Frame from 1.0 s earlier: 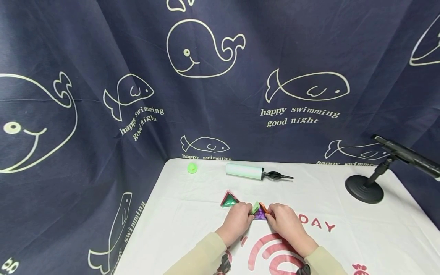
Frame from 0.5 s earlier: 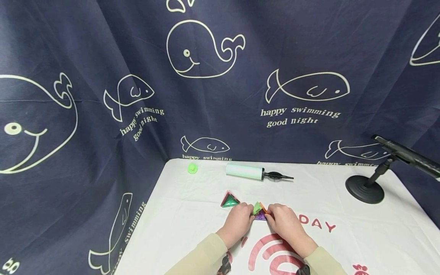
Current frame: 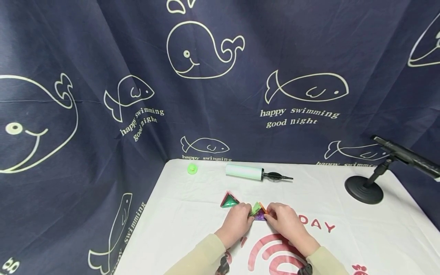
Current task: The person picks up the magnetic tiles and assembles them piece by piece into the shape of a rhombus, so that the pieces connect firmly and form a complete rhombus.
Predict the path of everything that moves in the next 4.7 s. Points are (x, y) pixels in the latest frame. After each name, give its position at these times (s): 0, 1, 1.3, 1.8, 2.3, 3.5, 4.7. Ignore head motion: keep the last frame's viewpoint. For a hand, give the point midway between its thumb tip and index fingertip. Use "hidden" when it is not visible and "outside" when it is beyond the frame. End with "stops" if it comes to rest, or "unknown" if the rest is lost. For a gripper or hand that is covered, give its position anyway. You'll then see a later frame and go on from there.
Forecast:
red and green magnetic tile pyramid: (229, 201) (229, 200) (230, 200) (230, 200) (230, 200) (232, 202) (241, 203)
left hand: (256, 218) (227, 192) (230, 194) (231, 196) (230, 198) (232, 201) (242, 203)
right hand: (271, 216) (264, 204) (262, 206) (263, 207) (271, 206) (274, 208) (266, 206)

